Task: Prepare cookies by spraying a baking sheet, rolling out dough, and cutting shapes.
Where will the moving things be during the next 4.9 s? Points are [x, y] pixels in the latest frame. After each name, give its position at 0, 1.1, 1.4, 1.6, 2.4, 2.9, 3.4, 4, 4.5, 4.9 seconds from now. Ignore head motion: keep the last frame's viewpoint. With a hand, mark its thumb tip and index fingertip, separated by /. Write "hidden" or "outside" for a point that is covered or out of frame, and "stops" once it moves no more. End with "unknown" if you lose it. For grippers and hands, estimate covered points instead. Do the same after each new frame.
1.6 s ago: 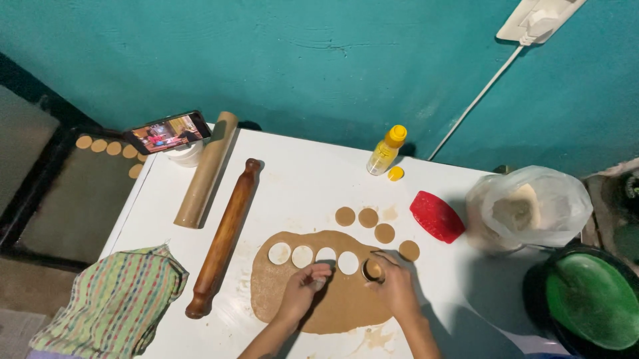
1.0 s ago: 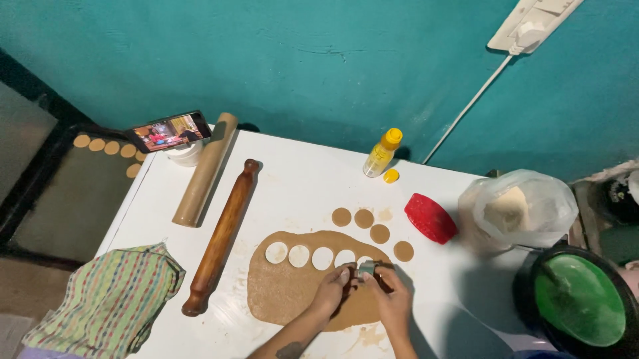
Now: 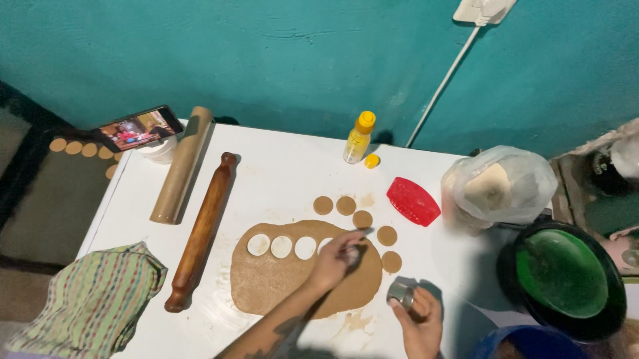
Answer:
round metal cookie cutter: [400, 294] [244, 269] [246, 268] [247, 269] [247, 266] [257, 277] [317, 289] [299, 297] [271, 275] [270, 269]
wooden rolling pin: [203, 231] [203, 231] [203, 231] [203, 231] [203, 231] [203, 231] [203, 231] [198, 228] [188, 225] [188, 225]
round dough cutout: hidden [243, 269] [243, 269] [243, 269] [246, 267] [257, 278] [261, 294] [220, 247] stops
left hand: [350, 256]/[360, 238] [237, 291]/[231, 269] [237, 292]/[231, 269] [237, 292]/[230, 268] [233, 290]/[230, 268] [241, 280]/[256, 277] [255, 293]/[262, 282] [220, 255]/[214, 238] [213, 282]/[199, 257] [233, 284]/[233, 260]
right hand: [396, 303]/[414, 291] [239, 289]/[239, 254] [241, 287]/[243, 253] [242, 288]/[243, 253] [236, 278]/[252, 254] [250, 293]/[254, 280] [329, 289]/[326, 279] [294, 309]/[306, 286] [266, 294]/[271, 259] [258, 281]/[276, 254]

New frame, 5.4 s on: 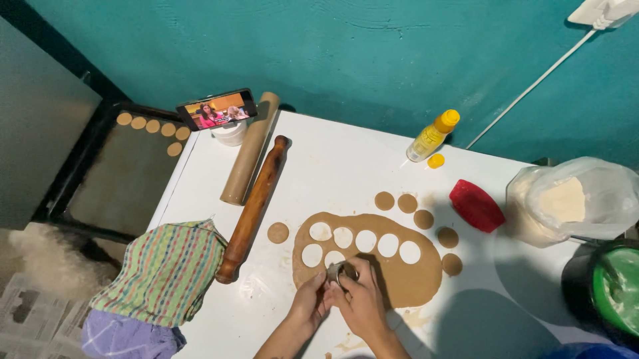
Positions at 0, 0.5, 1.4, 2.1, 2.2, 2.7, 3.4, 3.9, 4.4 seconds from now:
round metal cookie cutter: [342, 272] [363, 270] [364, 263] [386, 282] [415, 277] [389, 273] [388, 273] [408, 314] [489, 336]
round dough cutout: [343, 273] [280, 261] stops
round dough cutout: hidden [364, 270] [363, 263] [320, 303] [296, 294] [280, 290] stops
round dough cutout: hidden hidden hidden hidden hidden [389, 273] [387, 273] [408, 307] [429, 341]
left hand: [320, 274]/[332, 276] [282, 266]/[276, 251] [335, 277]/[335, 265] [314, 300]/[324, 292] [300, 296]/[304, 286] [287, 293]/[282, 273] [360, 292]/[367, 280] [378, 298]/[392, 301] [415, 324]/[419, 313]
right hand: [335, 285]/[337, 276] [352, 283]/[366, 254] [351, 268]/[370, 254] [390, 289]/[387, 278] [413, 283]/[412, 275] [380, 288]/[390, 255] [375, 284]/[393, 259] [400, 329]/[403, 317] [507, 338]/[492, 331]

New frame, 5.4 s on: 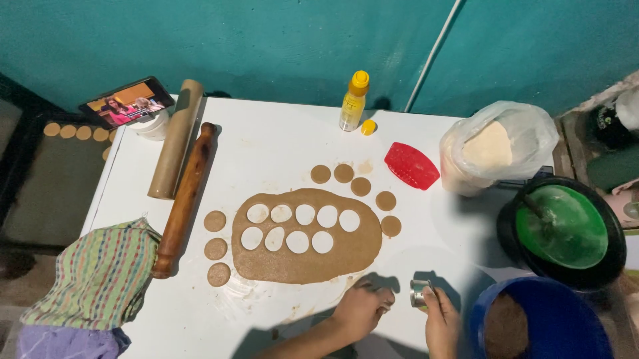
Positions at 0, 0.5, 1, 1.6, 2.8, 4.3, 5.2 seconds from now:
round metal cookie cutter: [420, 292] [390, 269] [342, 246] [340, 242] [374, 248] [376, 260] [373, 259]
round dough cutout: hidden hidden hidden hidden [375, 247] [377, 261] [298, 174]
left hand: [379, 314]/[387, 306] [339, 324]/[340, 315] [312, 299]/[311, 293] [321, 260]/[328, 253] [352, 290]/[361, 273] [353, 254]/[367, 258] [290, 182]/[286, 162]
right hand: [428, 289]/[421, 289] [384, 275]/[395, 260] [337, 263]/[341, 231] [329, 249]/[351, 232] [368, 261]/[380, 233] [369, 273]/[371, 264] [376, 259]/[376, 253]

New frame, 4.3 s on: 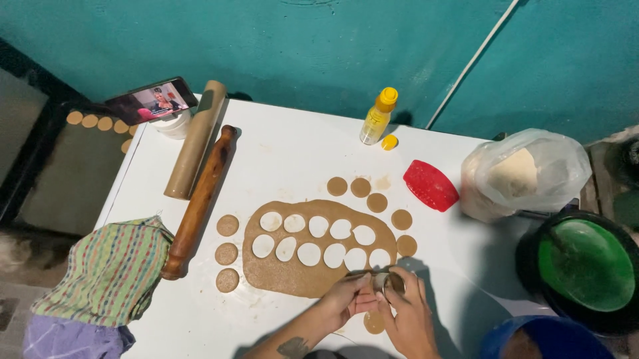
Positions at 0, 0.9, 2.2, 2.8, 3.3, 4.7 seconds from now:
round metal cookie cutter: [388, 283] [384, 279] [260, 278] [282, 273] [347, 258] [297, 278]
round dough cutout: [390, 284] [312, 186] [307, 189] stops
round dough cutout: hidden hidden [261, 278] [283, 274] [283, 213] [285, 193]
left hand: [364, 272]/[378, 278] [304, 193]/[301, 173] [256, 308]/[248, 282] [262, 274]/[279, 276] [280, 208]/[288, 209] [274, 274]/[293, 273]
right hand: [381, 296]/[383, 287] [388, 280]/[387, 273] [258, 299]/[255, 262] [269, 287]/[278, 270] [343, 267]/[347, 256] [296, 288]/[304, 277]

